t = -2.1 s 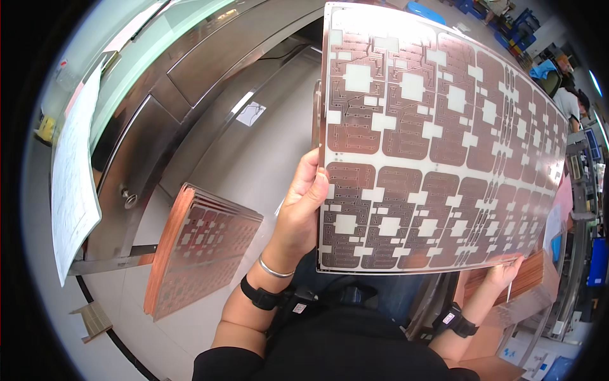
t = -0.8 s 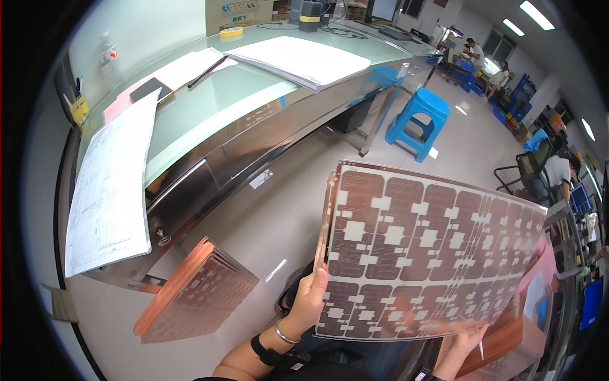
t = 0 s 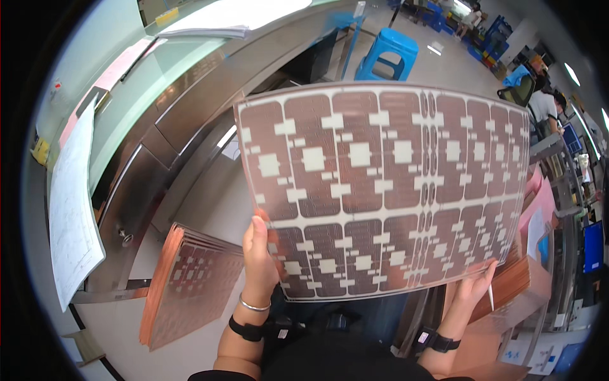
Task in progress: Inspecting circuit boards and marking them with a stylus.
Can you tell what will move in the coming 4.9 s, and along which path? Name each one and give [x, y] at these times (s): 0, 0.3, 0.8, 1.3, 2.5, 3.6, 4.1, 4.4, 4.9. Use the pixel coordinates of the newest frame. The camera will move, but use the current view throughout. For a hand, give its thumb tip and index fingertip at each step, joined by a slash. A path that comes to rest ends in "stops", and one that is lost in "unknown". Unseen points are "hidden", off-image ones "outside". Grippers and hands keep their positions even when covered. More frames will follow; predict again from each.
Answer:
copper circuit board panel: [414, 202] [406, 202] [406, 198] [404, 201] [417, 197] [430, 207] [450, 199] [452, 148] [403, 184]
white stylus: [491, 294] [494, 296] [497, 299] [493, 293] [490, 299] [488, 303] [481, 303] [463, 303] [479, 305]
left hand: [256, 216]/[278, 216] [251, 214]/[271, 210] [243, 211]/[265, 205] [239, 217]/[260, 206] [239, 210]/[251, 201] [247, 201]/[261, 204] [266, 178]/[295, 175] [416, 233]/[400, 194] [349, 177]/[346, 163]
right hand: [496, 261]/[494, 251] [498, 265]/[496, 255] [501, 267]/[496, 253] [494, 264]/[487, 263] [480, 277]/[476, 269] [487, 278]/[476, 271] [479, 275]/[474, 265] [459, 272]/[454, 260] [474, 293]/[459, 281]

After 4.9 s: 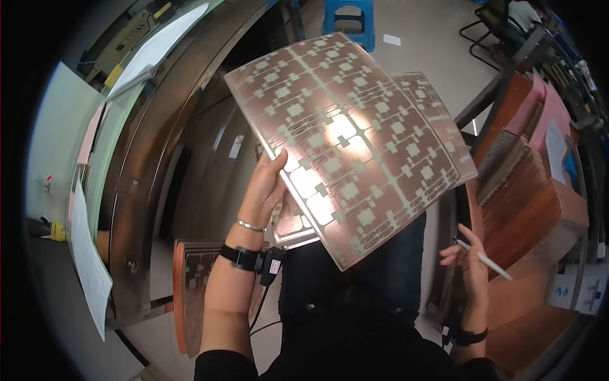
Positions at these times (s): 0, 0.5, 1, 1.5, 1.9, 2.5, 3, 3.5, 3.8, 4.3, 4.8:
copper circuit board panel: [350, 136] [324, 138] [313, 141] stops
white stylus: [483, 259] [424, 240] [372, 264] [360, 268] stops
left hand: [286, 151]/[289, 136] [275, 190]/[261, 167] [327, 276]/[309, 226] [330, 266]/[310, 226] [326, 259]/[309, 225] unknown
right hand: [473, 245]/[456, 230] [396, 240]/[393, 237] [357, 262]/[351, 251] [346, 264]/[342, 255] stops

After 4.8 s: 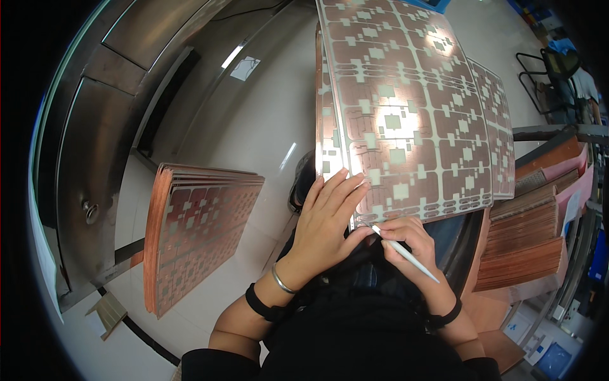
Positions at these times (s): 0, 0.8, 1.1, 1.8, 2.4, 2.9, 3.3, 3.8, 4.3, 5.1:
white stylus: [404, 252] [403, 254] [402, 255] [400, 252] [396, 252] [396, 254] [393, 254] [394, 254] [391, 252] [393, 249]
right hand: [383, 242]/[385, 234] [383, 243]/[385, 237] [381, 242]/[384, 236] [379, 245]/[381, 237] [376, 241]/[379, 236] stops

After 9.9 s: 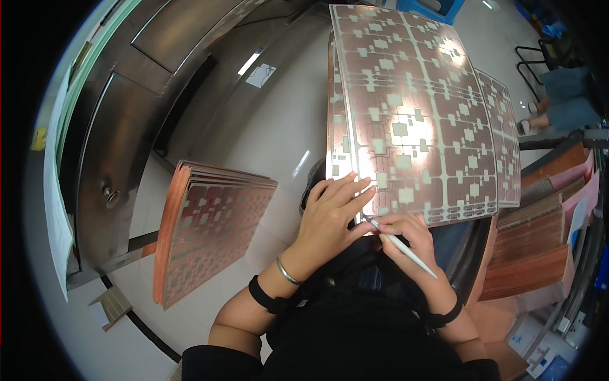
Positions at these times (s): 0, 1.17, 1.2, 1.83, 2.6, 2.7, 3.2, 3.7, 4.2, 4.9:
white stylus: [402, 248] [398, 247] [399, 244] [397, 243] [399, 237] [399, 240] [397, 242] [399, 238] [412, 208] [411, 197]
left hand: [366, 228]/[374, 192] [366, 227]/[372, 194] [367, 226]/[373, 193] [364, 244]/[362, 209] [353, 228]/[352, 220] stops
right hand: [383, 233]/[388, 229] [381, 232]/[386, 228] [381, 231]/[386, 228] [376, 234]/[375, 225] [374, 220]/[380, 214] [374, 221]/[380, 216] [373, 225]/[378, 220] [374, 223]/[380, 220] [377, 214]/[375, 209] [372, 204]/[379, 200]

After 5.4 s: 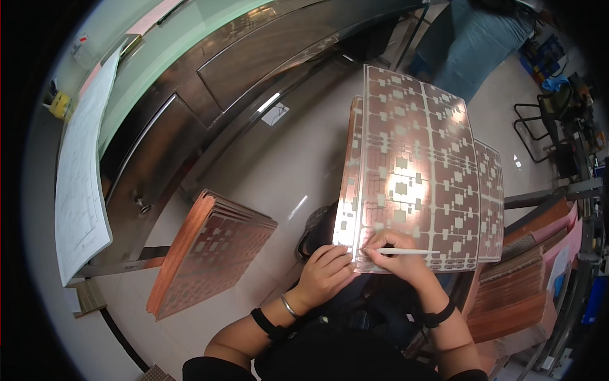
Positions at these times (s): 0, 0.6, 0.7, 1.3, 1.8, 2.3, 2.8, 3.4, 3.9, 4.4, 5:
white stylus: [403, 251] [404, 255] [403, 259] [403, 261] [401, 262] [399, 271] [400, 276] [402, 271] [397, 259] [448, 259] [440, 263]
right hand: [369, 252]/[376, 251] [371, 258]/[377, 255] [371, 258]/[376, 256] [370, 263]/[375, 261] [370, 259]/[376, 256] [369, 268]/[376, 265] [368, 273]/[376, 268] [370, 269]/[375, 265] [369, 259]/[371, 259] [428, 240]/[421, 239] [446, 236]/[441, 227]

